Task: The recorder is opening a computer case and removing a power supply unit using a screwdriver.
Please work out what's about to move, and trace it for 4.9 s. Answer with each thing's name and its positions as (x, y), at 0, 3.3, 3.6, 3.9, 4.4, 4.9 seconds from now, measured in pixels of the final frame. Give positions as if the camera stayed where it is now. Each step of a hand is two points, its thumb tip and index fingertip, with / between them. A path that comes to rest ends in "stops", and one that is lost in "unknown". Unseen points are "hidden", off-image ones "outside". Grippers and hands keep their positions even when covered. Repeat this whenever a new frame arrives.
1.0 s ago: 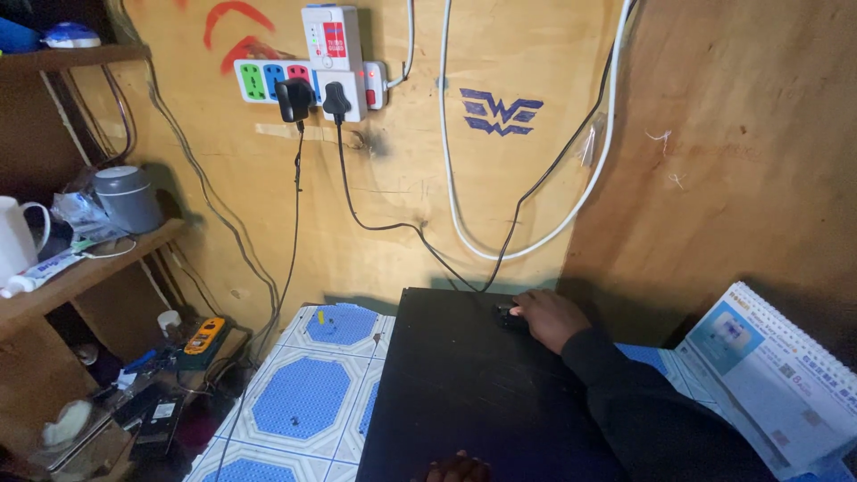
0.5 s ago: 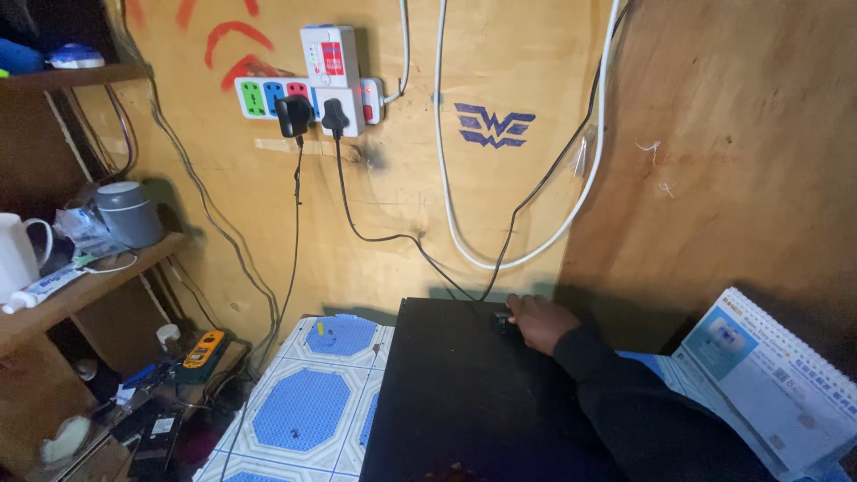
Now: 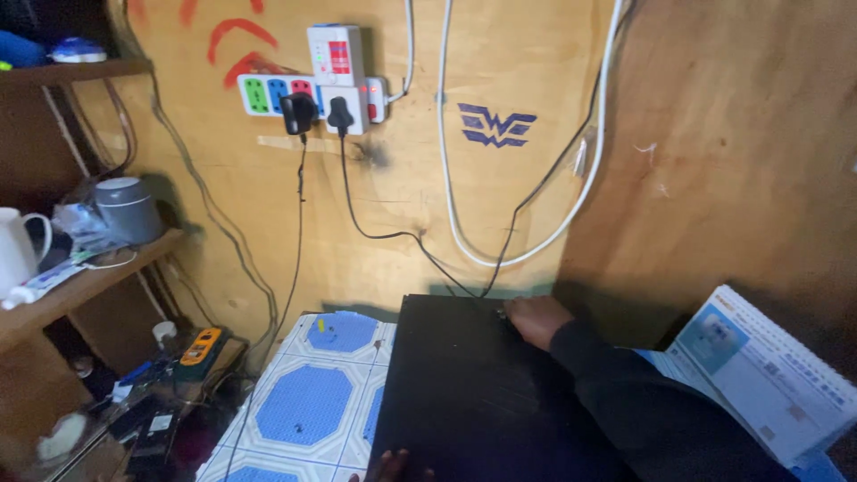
black computer case cover panel: (479, 395) (512, 420) (514, 396) stops
left hand: (423, 469)/(407, 449) outside unknown
right hand: (519, 320)/(513, 306) (567, 335)/(582, 308) (610, 404)/(627, 383) (637, 458)/(648, 423) (638, 457)/(650, 430) (637, 451)/(650, 416)

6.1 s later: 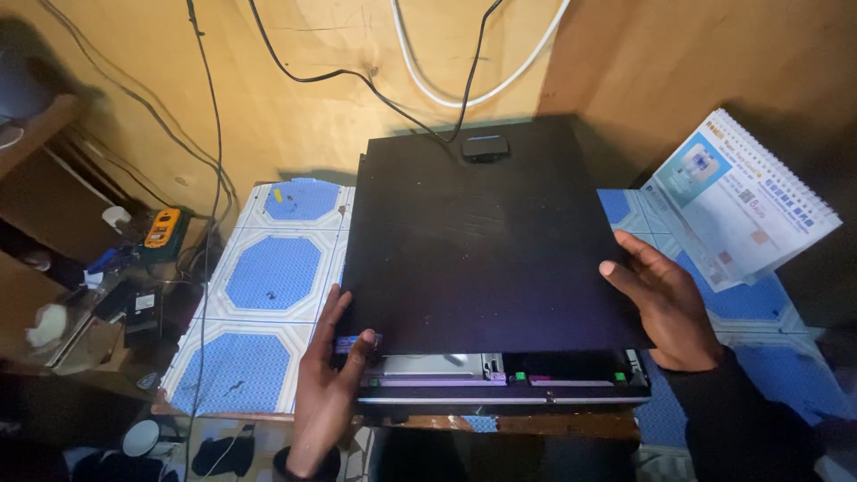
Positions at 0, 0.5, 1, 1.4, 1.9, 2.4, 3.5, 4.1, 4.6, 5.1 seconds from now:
black computer case cover panel: (485, 234) (485, 233) (482, 234) (484, 233) (490, 236) (488, 236) (488, 241) (496, 259) (492, 254) (499, 255)
left hand: (371, 333)/(341, 292) (369, 330)/(338, 294) (368, 332)/(351, 296) (366, 334)/(369, 308) (370, 337)/(375, 314) (362, 335)/(371, 315) (363, 334)/(374, 316) (351, 338)/(374, 332) (346, 339)/(371, 332) (308, 354)/(347, 341)
right hand: (606, 269)/(615, 237) (614, 253)/(616, 235) (605, 249)/(607, 232) (614, 254)/(616, 232) (617, 255)/(619, 232) (618, 256)/(620, 237) (622, 255)/(626, 234) (640, 272)/(651, 248) (637, 267)/(653, 242) (671, 274)/(681, 245)

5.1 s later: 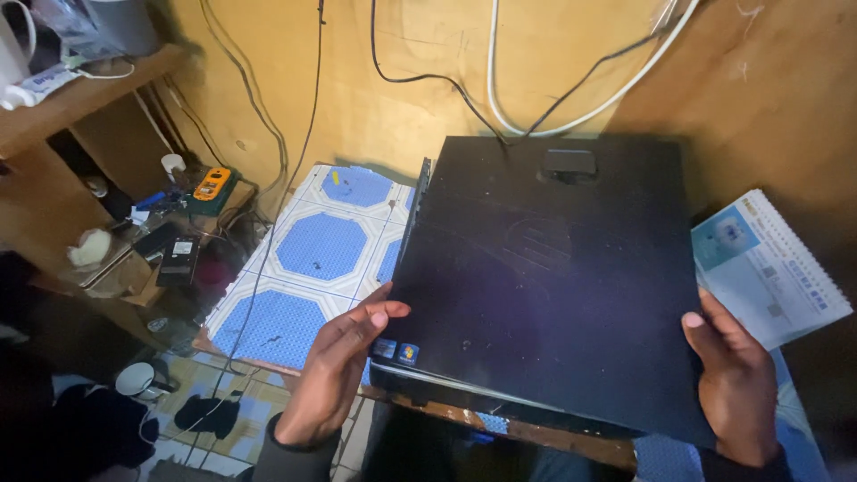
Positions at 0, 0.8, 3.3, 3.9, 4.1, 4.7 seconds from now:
black computer case cover panel: (549, 268) (570, 292) (750, 428) (706, 408) (708, 398) (655, 375)
left hand: (375, 313)/(402, 312) (371, 319)/(378, 291) (556, 424)/(610, 383) (557, 404)/(577, 362) (559, 400)/(574, 359) (562, 384)/(580, 355)
right hand: (693, 319)/(704, 297) (734, 383)/(741, 349) unknown

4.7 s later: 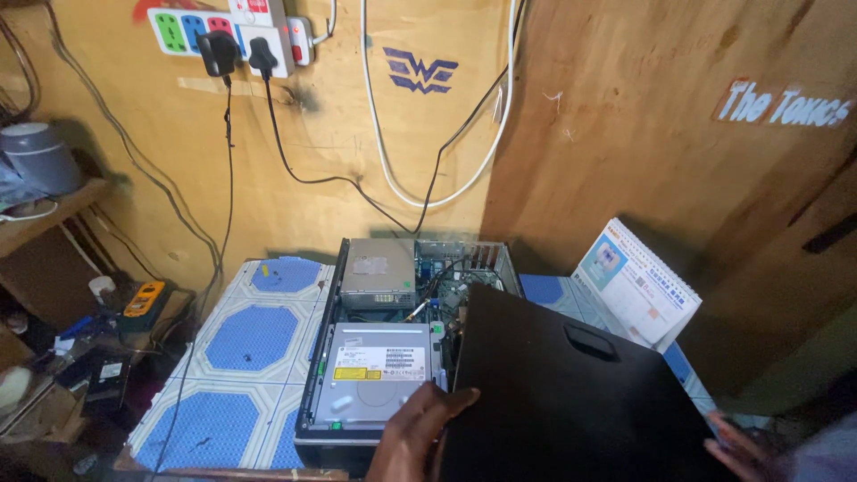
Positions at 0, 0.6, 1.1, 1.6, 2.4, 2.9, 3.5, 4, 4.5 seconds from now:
black computer case cover panel: (576, 402) (575, 380) (691, 282) (670, 270) (656, 274) (639, 309) (621, 332) stops
left hand: (457, 419)/(468, 389) (440, 397)/(419, 332) (395, 407)/(375, 362) (378, 414)/(369, 379) (376, 411)/(370, 380) (382, 414)/(375, 389) stops
right hand: (698, 443)/(699, 405) (753, 444)/(775, 421) (770, 385)/(771, 385) (739, 305)/(745, 319) (716, 298)/(736, 304) (700, 341)/(713, 338) (687, 371)/(696, 364) (671, 396)/(673, 384) (691, 387)/(679, 386)

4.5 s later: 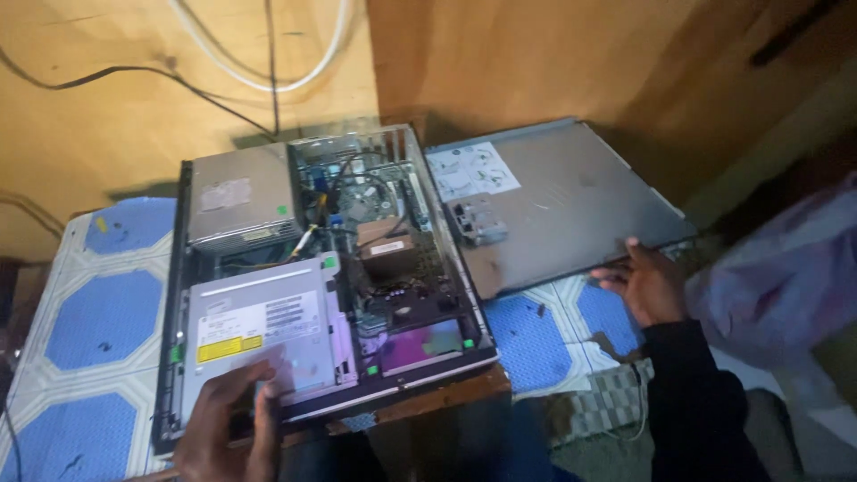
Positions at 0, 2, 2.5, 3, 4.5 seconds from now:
left hand: (270, 388)/(260, 365) (300, 388)/(289, 370) (224, 418)/(213, 399) (167, 389)/(154, 371) (178, 390)/(182, 364)

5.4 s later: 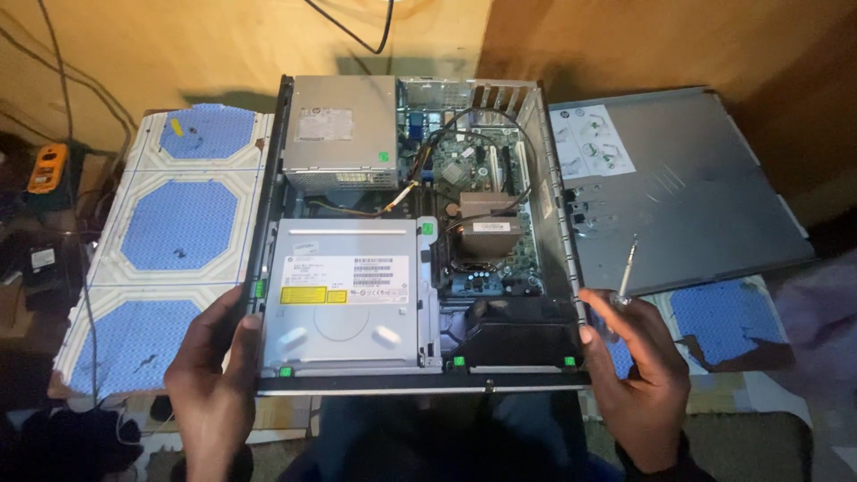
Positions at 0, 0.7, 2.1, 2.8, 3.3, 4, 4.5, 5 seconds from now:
clear-handled screwdriver: (625, 278) (587, 282) (652, 270) (617, 252) (615, 255) (618, 289) (560, 360) (548, 359)
left hand: (253, 322)/(238, 297) (269, 327)/(238, 296) (452, 319)/(416, 308) (447, 313)/(412, 306) (447, 318)/(413, 312) (478, 412)/(458, 353) (475, 413)/(456, 367) (398, 378)/(385, 346)
right hand: (583, 330)/(591, 293) (570, 328)/(564, 302) (628, 292)/(631, 275) (615, 284)/(602, 266) (610, 287)/(602, 267) (633, 300)/(642, 272) (517, 334)/(502, 294) (508, 344)/(494, 288)

